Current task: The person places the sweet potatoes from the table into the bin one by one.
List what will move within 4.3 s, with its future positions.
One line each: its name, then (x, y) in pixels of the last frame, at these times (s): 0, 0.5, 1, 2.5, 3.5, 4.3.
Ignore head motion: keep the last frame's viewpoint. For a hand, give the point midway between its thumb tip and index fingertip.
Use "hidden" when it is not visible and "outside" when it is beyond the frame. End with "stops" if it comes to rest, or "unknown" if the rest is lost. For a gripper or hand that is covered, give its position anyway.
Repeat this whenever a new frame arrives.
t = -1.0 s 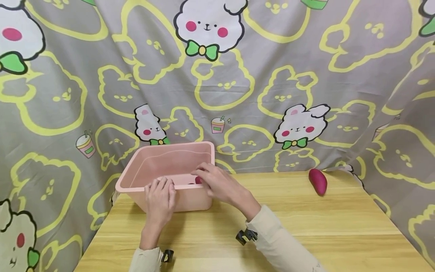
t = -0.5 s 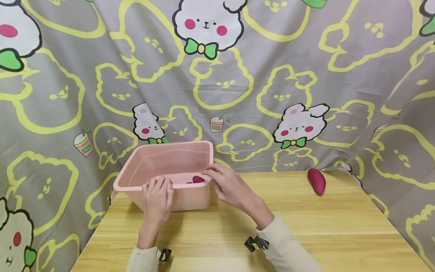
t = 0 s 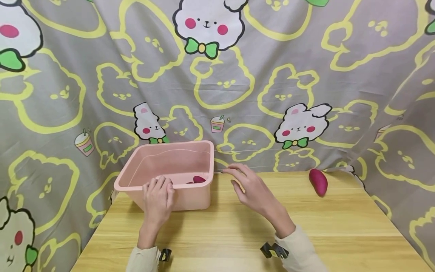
right hand: (228, 178) (250, 173) (273, 164) (317, 159) (321, 168) (321, 177)

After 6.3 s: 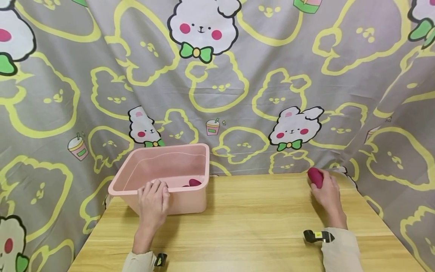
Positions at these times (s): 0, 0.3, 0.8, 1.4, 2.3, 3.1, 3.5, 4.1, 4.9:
purple sweet potato: (316, 179) (318, 177) (320, 173) (324, 167) (327, 162) (325, 159) (320, 159) (310, 158) (299, 159)
right hand: (319, 178) (321, 175) (323, 172) (327, 166) (330, 161) (327, 158) (322, 157) (312, 157) (300, 158)

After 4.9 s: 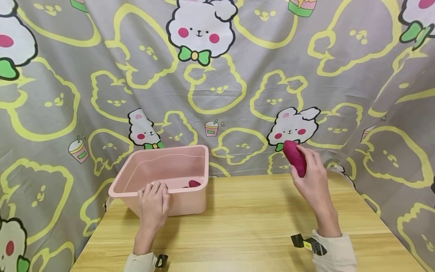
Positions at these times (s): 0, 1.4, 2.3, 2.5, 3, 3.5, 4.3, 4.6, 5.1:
purple sweet potato: (296, 158) (270, 161) (258, 165) (255, 167) (247, 168) (236, 169) (222, 168) (217, 168) (208, 168)
right hand: (297, 157) (270, 162) (257, 165) (255, 167) (245, 169) (235, 170) (221, 170) (217, 169) (209, 170)

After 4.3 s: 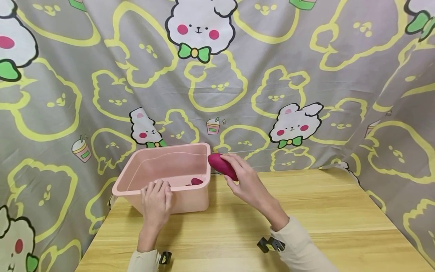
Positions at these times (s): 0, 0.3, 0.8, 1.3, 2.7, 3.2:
purple sweet potato: (223, 166) (218, 166) (210, 166) (203, 166) (196, 176) (200, 179)
right hand: (223, 168) (218, 167) (211, 168) (205, 166) (195, 176) (195, 176)

